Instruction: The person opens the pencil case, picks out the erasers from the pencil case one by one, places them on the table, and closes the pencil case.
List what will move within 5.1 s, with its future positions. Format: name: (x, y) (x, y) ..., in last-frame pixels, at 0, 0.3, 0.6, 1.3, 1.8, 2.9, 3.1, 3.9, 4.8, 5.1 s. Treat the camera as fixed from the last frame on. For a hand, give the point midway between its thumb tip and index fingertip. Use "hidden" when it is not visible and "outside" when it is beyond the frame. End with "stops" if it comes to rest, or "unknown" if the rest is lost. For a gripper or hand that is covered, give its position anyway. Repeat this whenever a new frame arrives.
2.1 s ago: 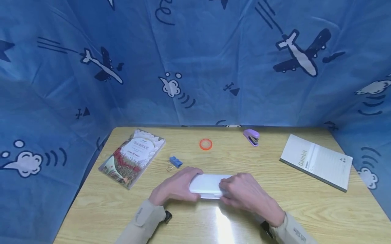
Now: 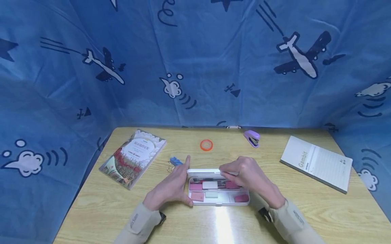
white plastic pencil case: (218, 188) (218, 183) (219, 181) stops
dark pink eraser: (195, 186) (195, 186) (195, 186) (195, 186) (195, 186) (194, 184) (197, 185) (244, 167) (261, 179) (261, 178)
right hand: (220, 170) (220, 160) (220, 155) (215, 160) (201, 182) (200, 185) (198, 181) (246, 165) (261, 175) (261, 175)

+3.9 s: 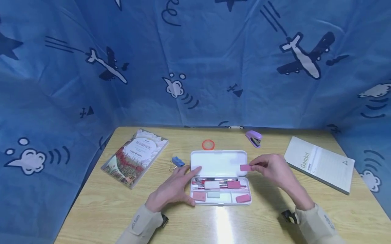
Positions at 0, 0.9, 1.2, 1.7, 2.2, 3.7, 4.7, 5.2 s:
dark pink eraser: (246, 167) (263, 179) stops
white eraser: (211, 184) (211, 184) (211, 184) (211, 184) (211, 184) (211, 185) (213, 185) (232, 180)
right hand: (248, 165) (263, 175) (263, 175) (261, 174) (256, 170) (215, 181) (216, 181) (236, 175)

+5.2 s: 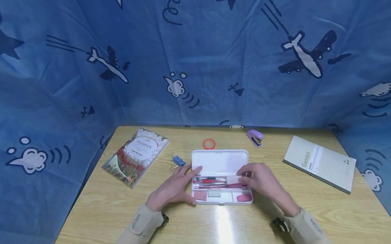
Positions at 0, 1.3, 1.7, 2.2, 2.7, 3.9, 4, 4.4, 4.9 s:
white eraser: (233, 180) (287, 180) stops
dark pink eraser: (235, 185) (235, 185) (235, 185) (235, 185) (235, 185) (234, 184) (235, 183) (235, 184) (247, 181)
right hand: (237, 174) (288, 176) (287, 176) (286, 175) (284, 172) (237, 180) (237, 180) (237, 181) (248, 178)

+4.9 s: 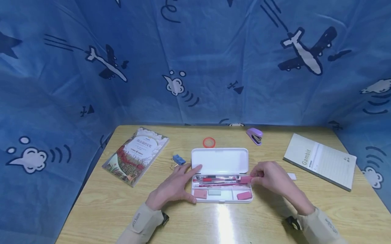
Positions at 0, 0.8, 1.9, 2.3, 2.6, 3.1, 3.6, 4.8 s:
dark pink eraser: (247, 180) (270, 191) stops
light pink eraser: (200, 193) (200, 193) (200, 193) (200, 193) (200, 193) (200, 193) (199, 193) (218, 185)
right hand: (248, 176) (270, 189) (266, 186) (261, 182) (240, 181) (207, 190) (202, 188) (221, 182)

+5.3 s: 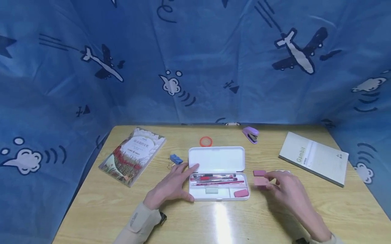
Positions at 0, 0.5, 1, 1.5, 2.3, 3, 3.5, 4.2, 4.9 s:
light pink eraser: (261, 181) (287, 186) stops
pale green eraser: (211, 190) (211, 190) (211, 190) (211, 190) (211, 190) (211, 190) (211, 190) (212, 191) (217, 185)
right hand: (262, 177) (287, 182) (287, 186) (287, 186) (261, 174) (217, 187) (216, 188) (213, 187) (219, 184)

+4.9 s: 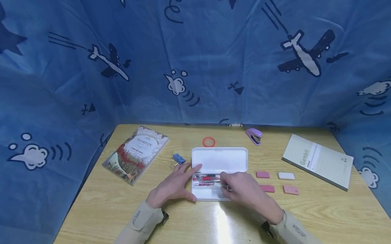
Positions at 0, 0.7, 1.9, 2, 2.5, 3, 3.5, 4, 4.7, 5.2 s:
pale green eraser: (220, 185) (257, 192) (271, 200) stops
rounded pink eraser: (244, 194) (244, 194) (244, 194) (244, 194) (244, 194) (244, 195) (242, 195) (241, 193) (244, 184) (268, 187)
right hand: (222, 185) (258, 190) (272, 199) (272, 199) (261, 191) (242, 191) (240, 193) (241, 190) (241, 182) (267, 184)

